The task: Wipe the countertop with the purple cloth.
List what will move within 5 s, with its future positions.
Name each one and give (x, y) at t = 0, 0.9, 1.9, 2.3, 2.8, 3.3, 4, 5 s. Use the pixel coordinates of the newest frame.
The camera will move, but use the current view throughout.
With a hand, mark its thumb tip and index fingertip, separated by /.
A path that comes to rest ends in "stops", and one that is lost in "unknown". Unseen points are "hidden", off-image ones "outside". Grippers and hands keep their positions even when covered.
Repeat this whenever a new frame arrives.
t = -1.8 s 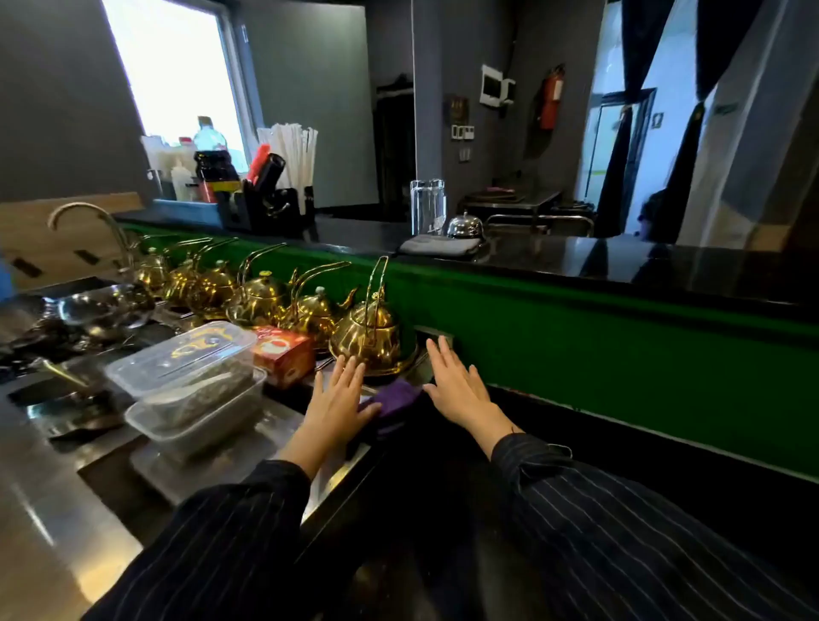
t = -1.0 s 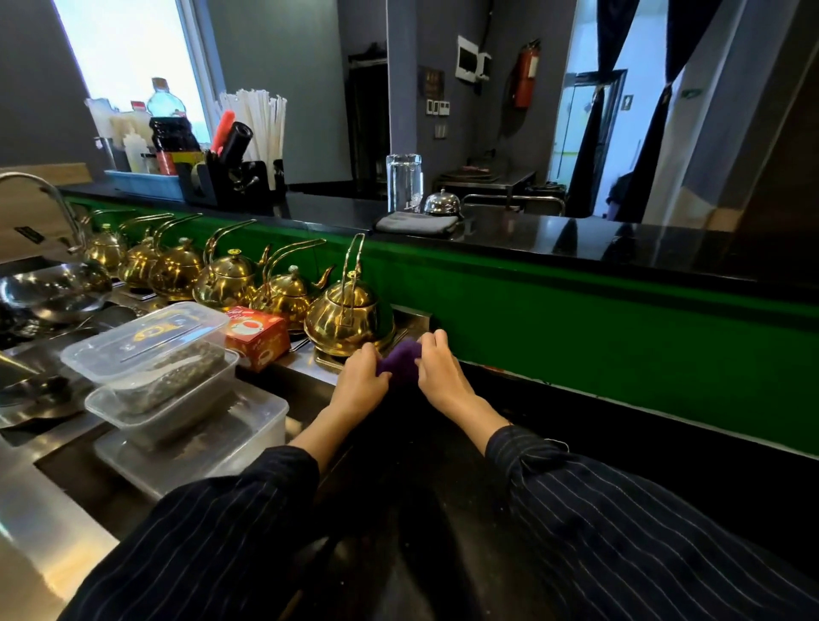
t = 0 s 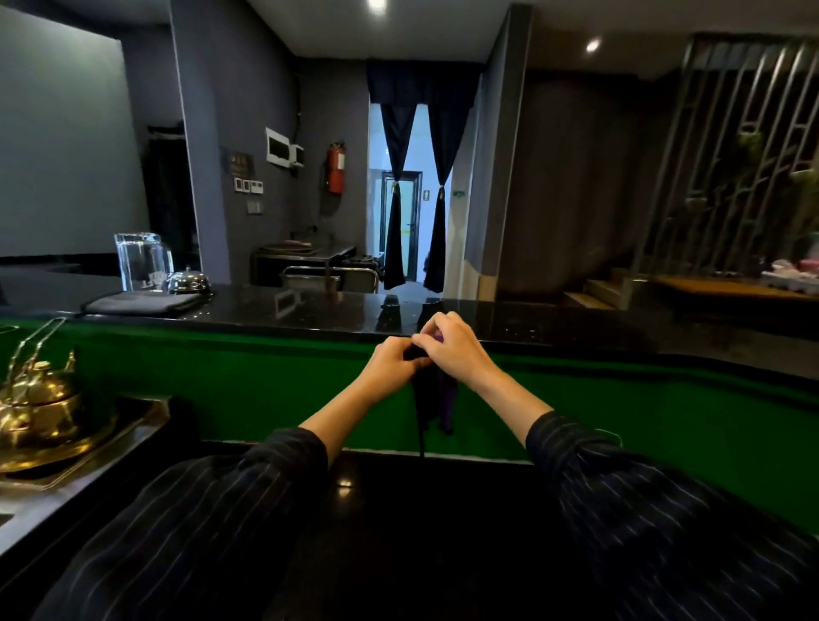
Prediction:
purple cloth: (438, 378) (554, 293) (533, 312) (526, 316) (476, 311) (473, 306) (431, 304) (446, 318)
left hand: (425, 362)/(428, 362) (523, 289)/(540, 286) (493, 317)/(488, 305) (447, 333)/(461, 307) (405, 345)/(418, 310) (406, 344)/(421, 312) (407, 344)/(421, 313) (388, 342)/(397, 308)
right hand: (414, 337)/(423, 340) (583, 292)/(577, 291) (497, 306)/(510, 303) (502, 304)/(516, 305) (461, 308)/(465, 300) (455, 297)/(464, 295) (415, 298)/(422, 293) (422, 319)/(427, 304)

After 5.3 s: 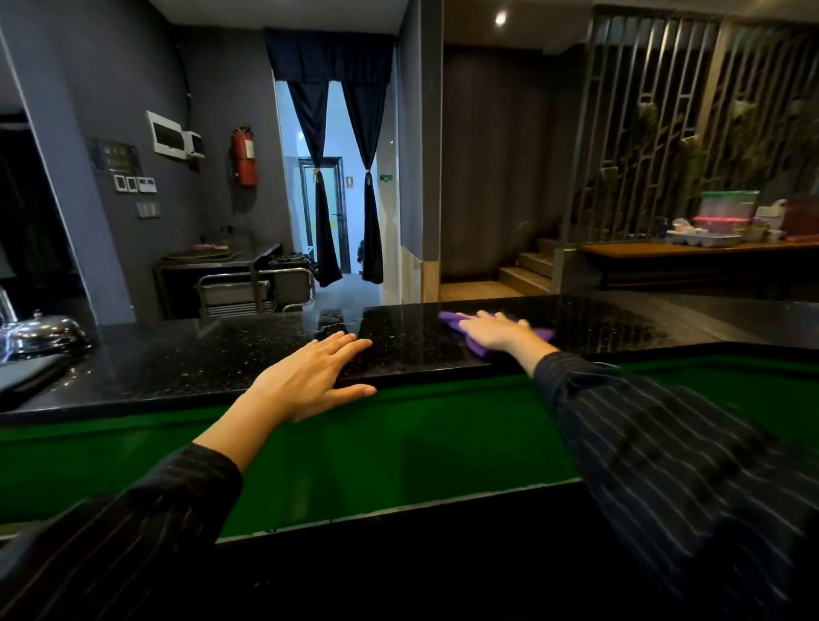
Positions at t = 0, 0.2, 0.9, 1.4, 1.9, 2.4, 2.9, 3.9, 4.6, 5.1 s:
purple cloth: (493, 333) (535, 333) (406, 329) (345, 330) (329, 328) (305, 350) (332, 330) (323, 352) (322, 337) (391, 344)
left hand: (372, 389)/(370, 336) (374, 389)/(371, 336) (271, 396)/(277, 331) (267, 394)/(255, 348) (269, 392)/(255, 346) (268, 393)/(250, 357) (242, 399)/(215, 366) (240, 400)/(208, 365) (242, 404)/(207, 365) (220, 401)/(206, 360)
right hand: (460, 323)/(478, 321) (506, 320)/(513, 314) (377, 329)/(381, 311) (315, 320)/(326, 313) (309, 302)/(313, 328) (250, 346)/(252, 330) (279, 320)/(303, 314) (238, 367)/(243, 337) (237, 340)/(270, 332) (324, 349)/(343, 335)

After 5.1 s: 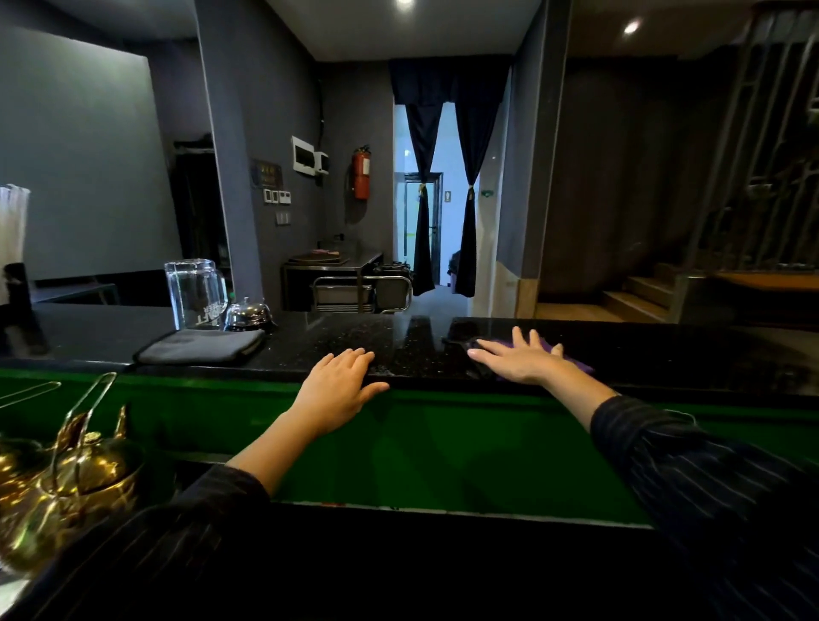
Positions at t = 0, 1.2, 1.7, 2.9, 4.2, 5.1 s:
purple cloth: (531, 355) (370, 327) (449, 339) (655, 370) (768, 357) (636, 336)
left hand: (386, 383)/(371, 348) (348, 347)/(341, 351) (330, 388)/(335, 358) (490, 421)/(493, 357) (636, 387)/(614, 359) (604, 373)/(571, 344)
right hand: (471, 351)/(481, 341) (331, 333)/(337, 322) (404, 341)/(405, 331) (600, 360)/(597, 345) (701, 347)/(700, 338) (597, 333)/(593, 324)

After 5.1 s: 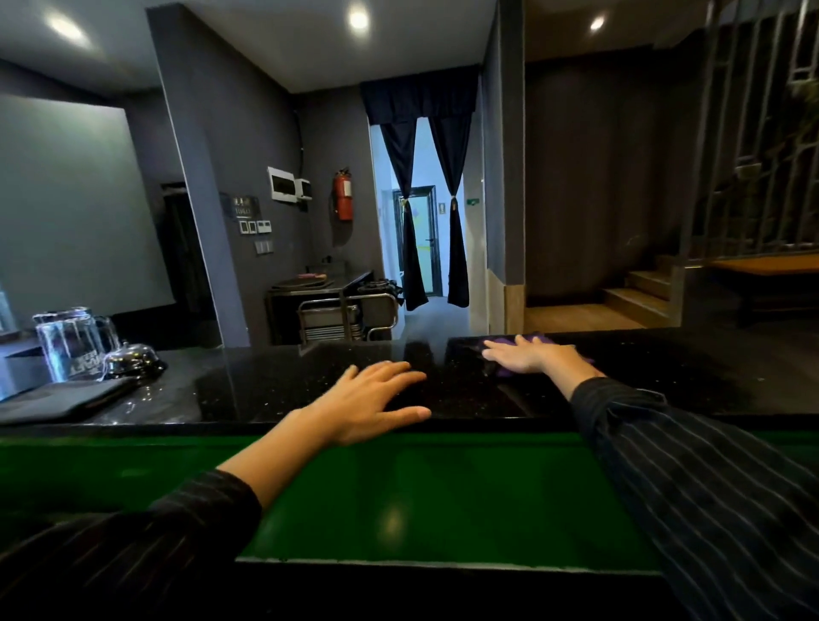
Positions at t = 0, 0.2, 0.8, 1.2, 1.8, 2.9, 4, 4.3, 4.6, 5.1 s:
purple cloth: (527, 352) (540, 351) (381, 349) (430, 351) (478, 379) (242, 385) (357, 409) (509, 411) (638, 409) (663, 416)
left hand: (430, 407)/(427, 371) (359, 403)/(366, 375) (363, 404)/(365, 378) (308, 415)/(320, 380) (233, 421)/(239, 384) (146, 447)/(167, 407) (278, 475)/(293, 390) (406, 474)/(418, 391) (482, 494)/(486, 395) (506, 472)/(491, 410)
right hand: (480, 353)/(489, 341) (486, 347)/(503, 337) (335, 357)/(345, 344) (396, 356)/(405, 348) (409, 373)/(447, 360) (206, 406)/(209, 387) (301, 436)/(311, 390) (458, 437)/(456, 387) (589, 436)/(573, 381) (658, 463)/(626, 395)

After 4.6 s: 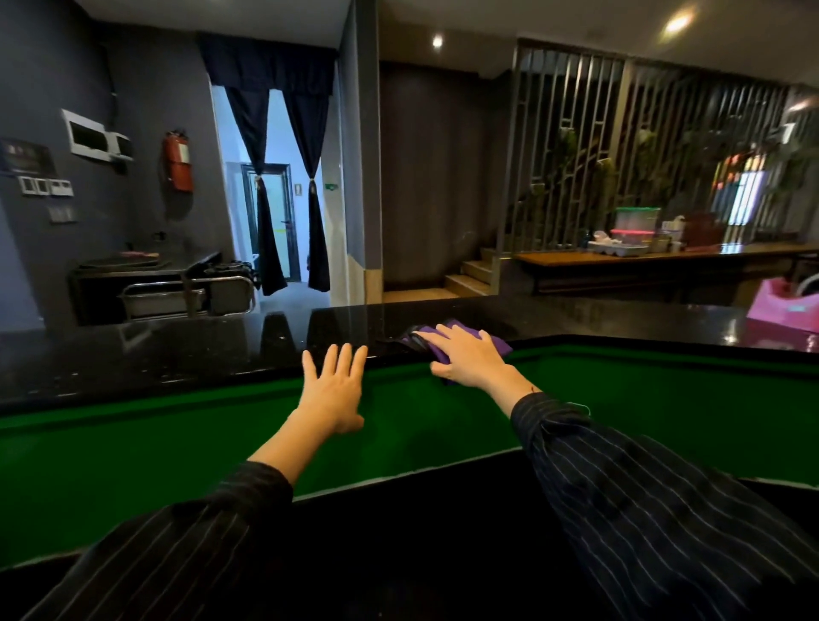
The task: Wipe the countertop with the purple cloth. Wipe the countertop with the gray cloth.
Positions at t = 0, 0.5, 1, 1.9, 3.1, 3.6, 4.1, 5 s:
purple cloth: (461, 342) (477, 345) (232, 419) outside outside outside outside outside
left hand: (361, 414)/(362, 342) (379, 391)/(367, 350) (239, 383)/(258, 382) outside outside outside outside outside
right hand: (432, 363)/(422, 329) (471, 373)/(454, 334) (238, 470)/(232, 373) outside outside outside outside outside

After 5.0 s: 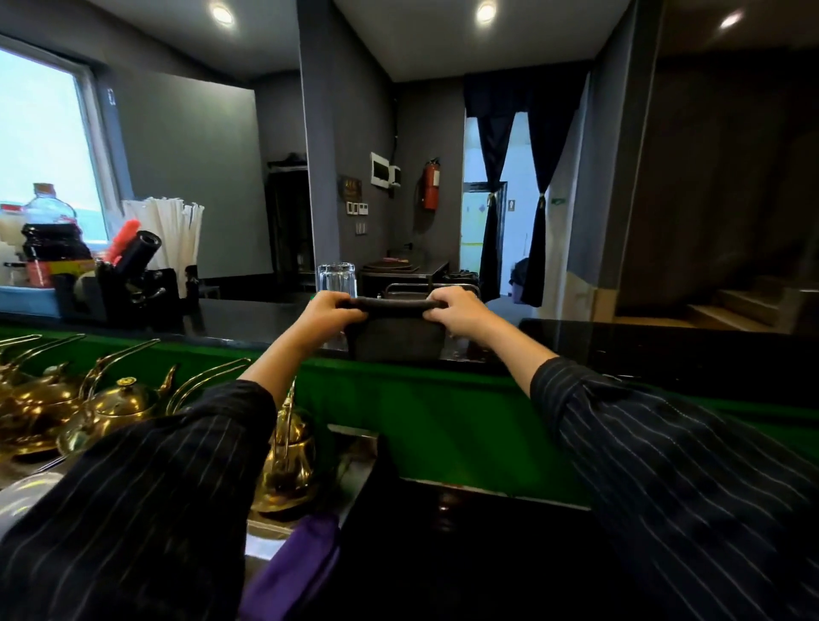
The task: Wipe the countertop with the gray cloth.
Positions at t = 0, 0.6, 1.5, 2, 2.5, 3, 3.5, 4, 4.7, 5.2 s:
gray cloth: (394, 329) (687, 356) outside outside outside outside outside outside outside outside
left hand: (363, 317)/(366, 316) (686, 356)/(679, 334) outside outside outside outside outside outside outside outside
right hand: (424, 314)/(424, 317) (736, 330)/(742, 327) outside outside outside outside outside outside outside outside

